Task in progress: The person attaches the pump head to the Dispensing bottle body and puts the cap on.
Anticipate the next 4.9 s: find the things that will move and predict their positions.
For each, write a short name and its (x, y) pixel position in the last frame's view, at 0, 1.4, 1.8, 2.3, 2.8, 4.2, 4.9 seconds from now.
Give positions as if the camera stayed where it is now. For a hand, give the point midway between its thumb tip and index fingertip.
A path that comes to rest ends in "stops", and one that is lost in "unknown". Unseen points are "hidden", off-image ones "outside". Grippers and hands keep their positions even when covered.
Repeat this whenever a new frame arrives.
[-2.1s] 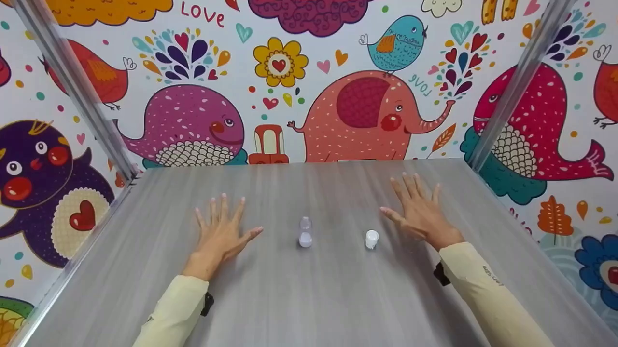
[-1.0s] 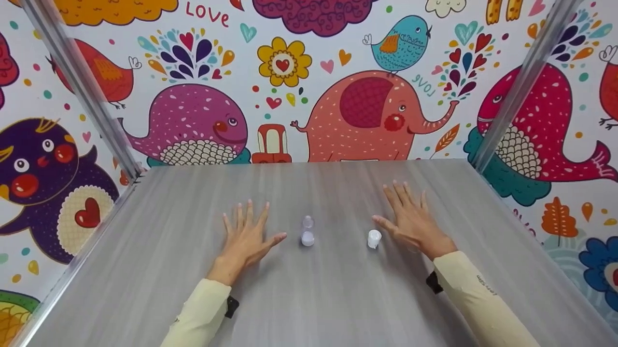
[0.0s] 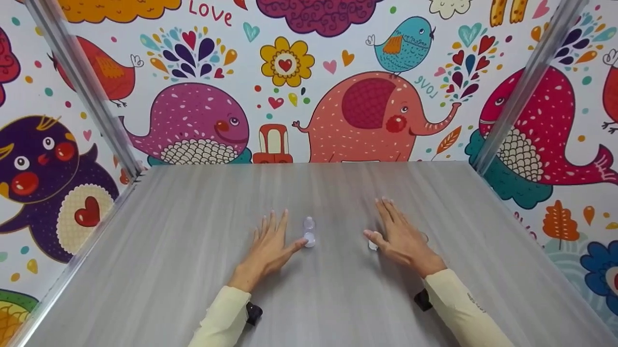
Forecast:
white pump head: (373, 245) (373, 245) (373, 245) (375, 239) (375, 238) (375, 234) (373, 227)
left hand: (295, 229) (309, 231) stops

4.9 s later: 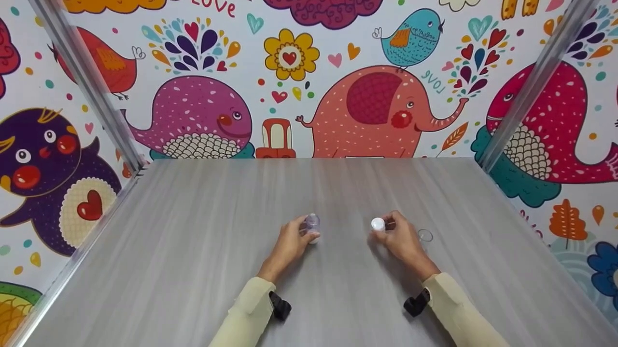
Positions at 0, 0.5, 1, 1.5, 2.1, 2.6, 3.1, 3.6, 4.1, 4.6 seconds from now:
white pump head: (378, 225) (376, 217) (374, 214) (371, 212) (368, 208) (365, 208) (362, 206) (356, 204) (350, 205) (343, 206)
right hand: (377, 232) (375, 223) (372, 221) (369, 218) (365, 212) (363, 212) (358, 210) (353, 207) (346, 208) (339, 209)

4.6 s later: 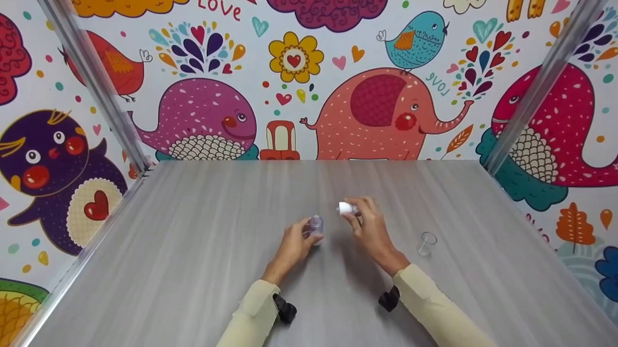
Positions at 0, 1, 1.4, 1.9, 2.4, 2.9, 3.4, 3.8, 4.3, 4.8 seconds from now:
white pump head: (347, 208) (336, 207) (328, 209) (321, 212) (317, 214) (314, 218) (312, 220) (313, 218) (317, 212) (317, 213)
right hand: (343, 211) (333, 210) (327, 213) (322, 216) (319, 216) (319, 217) (315, 224) (312, 218) stops

